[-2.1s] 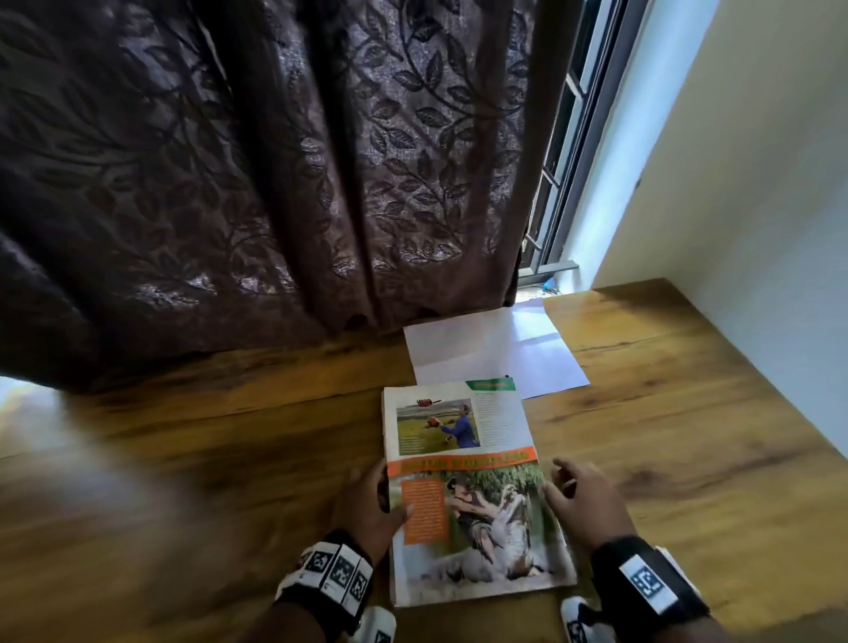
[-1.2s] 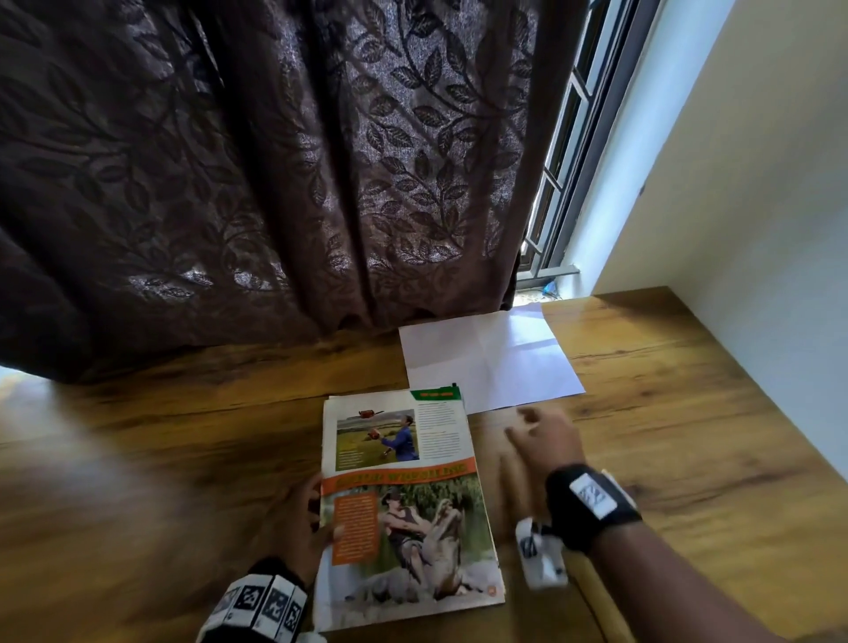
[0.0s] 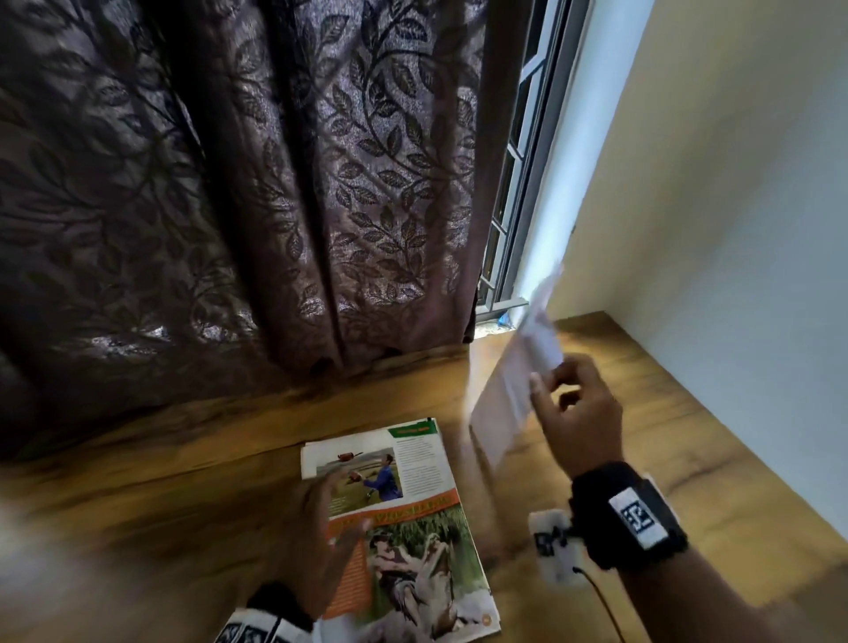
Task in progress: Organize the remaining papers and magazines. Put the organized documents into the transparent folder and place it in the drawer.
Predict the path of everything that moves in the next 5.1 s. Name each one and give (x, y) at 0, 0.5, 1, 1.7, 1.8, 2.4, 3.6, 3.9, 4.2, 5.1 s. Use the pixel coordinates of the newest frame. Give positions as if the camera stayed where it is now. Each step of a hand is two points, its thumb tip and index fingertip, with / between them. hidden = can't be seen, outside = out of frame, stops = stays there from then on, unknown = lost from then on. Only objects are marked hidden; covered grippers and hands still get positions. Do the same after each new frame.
white Blinkit printed sheet: (517, 378) (384, 522) (347, 516) (338, 507) (342, 509) (386, 537) (389, 542) (394, 537) (390, 532) (384, 539)
left hand: (374, 518)/(351, 469) (351, 485)/(349, 467) (283, 486)/(281, 470) (302, 502)/(276, 419) (300, 468)/(294, 456) (324, 537)/(316, 510) (342, 573)/(319, 503) (341, 574)/(319, 502) (343, 576)/(321, 505) outside
right hand: (536, 382)/(550, 384) (406, 478)/(418, 432) (445, 543)/(449, 517) (402, 467)/(367, 448) (400, 426)/(382, 374) (429, 509)/(439, 477) (354, 509)/(371, 450) (411, 531)/(431, 437) (405, 593)/(407, 491) outside

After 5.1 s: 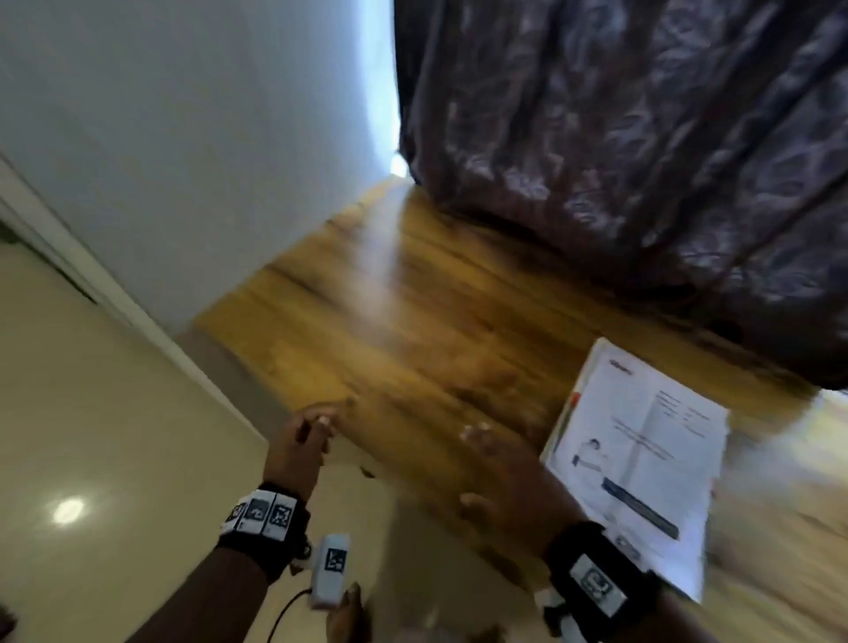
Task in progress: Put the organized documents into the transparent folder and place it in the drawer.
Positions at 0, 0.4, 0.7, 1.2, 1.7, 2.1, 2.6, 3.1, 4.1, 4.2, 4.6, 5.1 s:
stack of magazines and papers: (639, 457) (639, 457) (639, 457) (639, 457) (639, 457) (639, 457) (639, 457) (639, 457) (639, 457) (639, 457) (620, 456) (631, 455)
white Blinkit printed sheet: (643, 457) (643, 457) (643, 457) (643, 457) (643, 457) (643, 457) (643, 457) (643, 457) (643, 457) (643, 457) (621, 455) (629, 454)
translucent orange folder: hidden hidden hidden (328, 456) (306, 464) (306, 466) (265, 453) (412, 346) (467, 359) (457, 354) (455, 343) (455, 343)
wooden desk drawer: hidden (340, 433) (332, 438) (322, 498) (309, 507) (310, 509) (298, 523) (348, 480) hidden hidden hidden hidden
left hand: (326, 416)/(339, 415) (310, 423)/(346, 436) (293, 423)/(341, 430) (238, 484)/(288, 521) (224, 509)/(272, 536) (226, 517)/(265, 537) (204, 492)/(261, 508) (278, 415)/(315, 433) (429, 429)/(406, 372) (419, 424)/(403, 364) (559, 397)/(535, 376) (617, 418)/(595, 402)
right hand: (458, 484)/(464, 429) (425, 497)/(406, 439) (428, 500)/(406, 439) (426, 497)/(406, 437) (389, 571)/(345, 536) (382, 567)/(341, 520) (361, 503)/(321, 488) (531, 420)/(523, 425) (543, 461)/(537, 470) (594, 459)/(585, 462) (684, 504)/(699, 493) (679, 505)/(700, 491)

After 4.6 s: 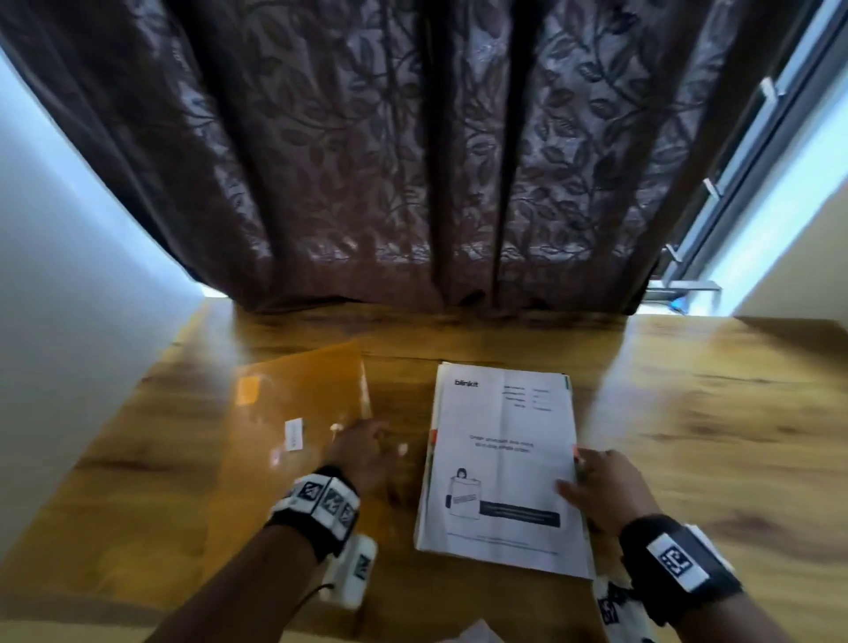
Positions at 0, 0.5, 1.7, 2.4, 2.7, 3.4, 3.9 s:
stack of magazines and papers: (504, 464) (510, 460) (519, 424) (540, 432) (546, 403) (470, 454) (430, 431)
white Blinkit printed sheet: (506, 461) (510, 457) (516, 423) (534, 429) (541, 402) (465, 454) (430, 429)
translucent orange folder: (285, 457) (285, 457) (285, 457) (299, 447) (323, 439) (358, 432) (424, 435)
left hand: (408, 450)/(389, 436) (473, 437)/(454, 430) (458, 417)/(457, 405) (370, 455)/(335, 408) (378, 428)/(363, 409) (413, 419)/(406, 390) (472, 436)/(464, 404)
right hand: (558, 486)/(571, 466) (557, 488)/(571, 464) (549, 453)/(545, 443) (563, 454)/(563, 458) (562, 433)/(560, 437) (490, 470)/(493, 466) (462, 446)/(453, 445)

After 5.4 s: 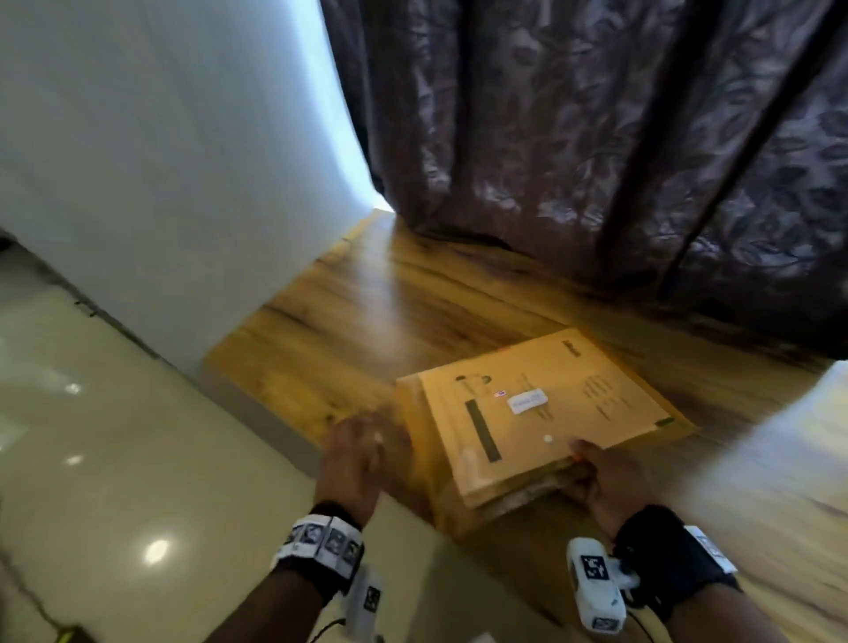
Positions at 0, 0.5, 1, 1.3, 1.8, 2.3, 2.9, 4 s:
stack of magazines and papers: (543, 411) (510, 432) (473, 468) (459, 469) (331, 449) (240, 514) (303, 524) (319, 493)
white Blinkit printed sheet: (543, 408) (509, 429) (473, 465) (459, 466) (331, 445) (241, 511) (304, 520) (319, 490)
translucent orange folder: (537, 418) (475, 442) (437, 477) (427, 477) (307, 460) (220, 518) (292, 525) (309, 492)
wooden desk drawer: hidden (293, 469) (276, 511) (253, 538) outside outside outside (116, 571)
left hand: (378, 434)/(374, 423) (317, 445)/(359, 454) (274, 481)/(322, 499) (241, 520)/(283, 543) (215, 461)/(237, 440) (78, 491)/(127, 470) (184, 469)/(200, 465) (232, 570)/(267, 504)
right hand: (569, 441)/(569, 429) (550, 451)/(559, 440) (497, 512)/(504, 485) (469, 520)/(488, 485) (354, 486)/(362, 463) (362, 517)/(356, 501) (388, 577)/(386, 549) outside/(338, 596)

